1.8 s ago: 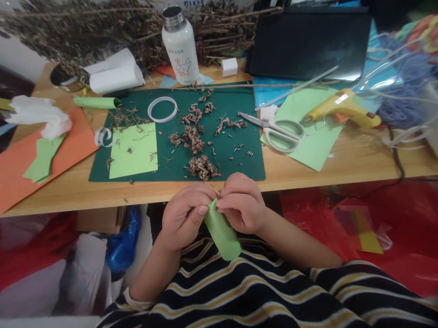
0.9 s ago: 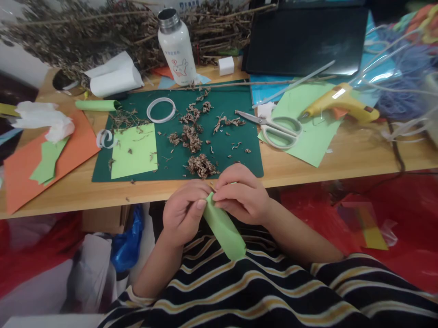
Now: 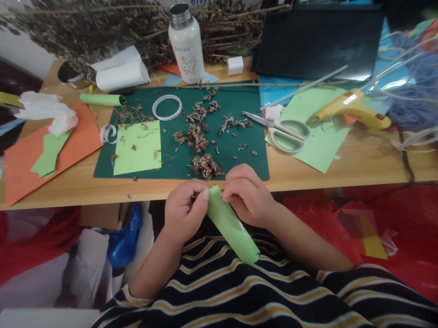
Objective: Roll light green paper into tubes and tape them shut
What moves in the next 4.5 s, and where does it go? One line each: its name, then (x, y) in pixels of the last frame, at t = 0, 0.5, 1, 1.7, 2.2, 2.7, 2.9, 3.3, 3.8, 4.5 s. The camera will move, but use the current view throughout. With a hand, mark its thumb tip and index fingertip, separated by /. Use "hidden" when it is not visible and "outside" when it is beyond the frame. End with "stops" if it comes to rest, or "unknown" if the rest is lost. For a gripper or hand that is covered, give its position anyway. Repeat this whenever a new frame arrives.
curled light green paper sheet: (232, 227) (225, 219) (227, 221) (227, 220) (223, 219) (217, 207) (216, 209) (220, 212) (219, 231) (199, 221)
thin white tape backing strip: hidden hidden hidden hidden hidden hidden hidden (216, 199) (223, 224) (232, 229)
left hand: (204, 191)/(209, 199) (201, 187)/(208, 191) (212, 184)/(211, 201) (203, 180)/(200, 199) (201, 181)/(199, 199) (203, 182)/(198, 198) (203, 183)/(199, 197) (200, 185)/(192, 204) (195, 187)/(185, 206) (169, 173)/(169, 189)
right hand: (225, 195)/(224, 198) (218, 190)/(216, 194) (220, 192)/(220, 198) (223, 198)/(219, 180) (214, 194)/(210, 195) (211, 189)/(218, 193) (216, 190)/(220, 195) (224, 201)/(229, 206) (230, 227)/(239, 237) (253, 234)/(256, 249)

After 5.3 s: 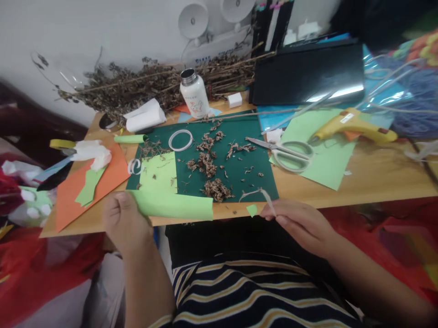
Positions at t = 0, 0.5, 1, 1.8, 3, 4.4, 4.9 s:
curled light green paper sheet: (253, 207) (274, 186) (267, 186) stops
thin white tape backing strip: (264, 196) (338, 189) (291, 190) (227, 195) (258, 227) (155, 206) hidden
right hand: (278, 215)/(263, 216) (337, 203)/(323, 192) (293, 196)/(282, 199) (235, 221)/(234, 187) (260, 230)/(253, 224) (317, 191)/(300, 194) (324, 173)/(310, 177)

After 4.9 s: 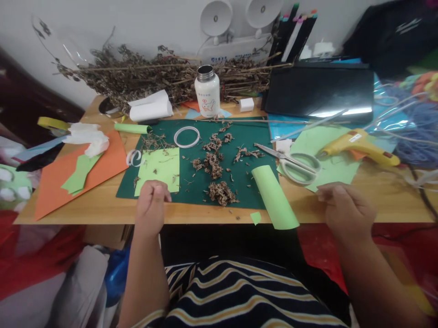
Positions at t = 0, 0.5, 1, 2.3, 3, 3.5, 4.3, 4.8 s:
curled light green paper sheet: (275, 197) (275, 197) (275, 197) (275, 197) (275, 197) (291, 180) (222, 203) (188, 216)
left hand: (160, 185)/(164, 195) (186, 189)/(188, 193) (185, 194)/(193, 200) unknown
right hand: (333, 188)/(318, 191) (332, 190)/(320, 193) (329, 188)/(315, 193) (322, 182)/(307, 187) (303, 212)/(296, 191) (303, 198)/(297, 179) (280, 223)/(273, 218) (290, 243)/(293, 256)

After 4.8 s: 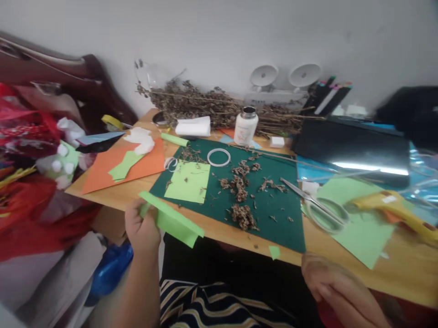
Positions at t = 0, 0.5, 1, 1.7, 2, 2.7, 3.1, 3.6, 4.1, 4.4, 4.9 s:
curled light green paper sheet: (213, 228) (182, 231) (153, 234) (320, 257) (319, 250) stops
white tape roll: (218, 157) (216, 158) (218, 139) (344, 183) (310, 195) (291, 209) (288, 220) (426, 327) (409, 310) (389, 305) (333, 298)
right hand: (317, 283)/(319, 298) (208, 164)/(212, 163) (226, 140)/(224, 143) (403, 196)/(383, 199) (343, 211)/(333, 214) (280, 230)/(284, 235) (300, 239)/(298, 243) (437, 323)/(430, 311) (436, 317)/(427, 300) (414, 314)/(402, 288) (381, 322)/(373, 306)

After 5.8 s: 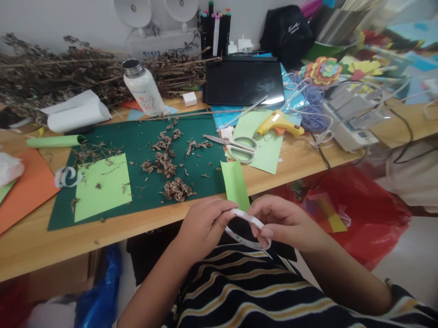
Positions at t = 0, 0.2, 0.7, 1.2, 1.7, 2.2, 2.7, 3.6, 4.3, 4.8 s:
curled light green paper sheet: (235, 186) (235, 186) (235, 186) (235, 186) (239, 186) (234, 194) (240, 216) (229, 258) (230, 249) (230, 251)
white tape roll: (246, 229) (252, 229) (266, 221) (276, 215) (322, 193) (294, 189) (286, 194) (253, 214) (231, 229) (230, 232)
left hand: (233, 213)/(240, 210) (238, 211)/(243, 211) (252, 218)/(253, 217) (249, 208)/(256, 204) (231, 195)/(227, 198) (216, 184)/(217, 176) (219, 209)/(224, 209) (204, 234)/(208, 237) (204, 233)/(216, 237) (211, 242)/(214, 243)
right hand: (263, 232)/(254, 216) (275, 240)/(260, 206) (283, 227)/(268, 215) (306, 223)/(290, 212) (354, 209)/(343, 186) (302, 198)/(294, 185) (289, 199)/(273, 189) (257, 218)/(243, 215) (236, 235)/(226, 235) (234, 238)/(224, 235)

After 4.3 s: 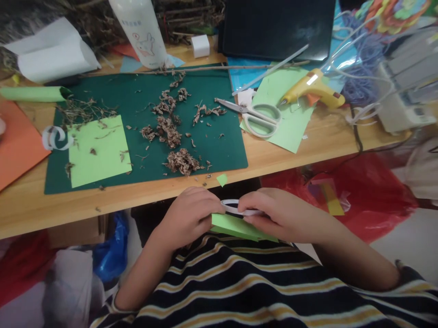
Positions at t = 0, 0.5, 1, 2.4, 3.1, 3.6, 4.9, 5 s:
curled light green paper sheet: (240, 229) (240, 230) (238, 227) (230, 242) (245, 247) (245, 242) (233, 238) (233, 238)
white tape roll: (241, 208) (241, 212) (242, 209) (260, 245) (255, 230) (257, 229) hidden hidden
left hand: (212, 210)/(224, 215) (219, 221)/(221, 221) (226, 222)/(221, 218) (220, 249)/(224, 240) (224, 260)/(233, 242) (224, 244)/(233, 218) (232, 251)/(224, 240) (231, 251)/(224, 240)
right hand: (246, 215)/(235, 214) (245, 218)/(233, 213) (242, 212)/(234, 211) (257, 227)/(259, 239) (235, 218)/(240, 213) (237, 223)/(240, 220) (258, 253)/(254, 249) (258, 256)/(252, 250)

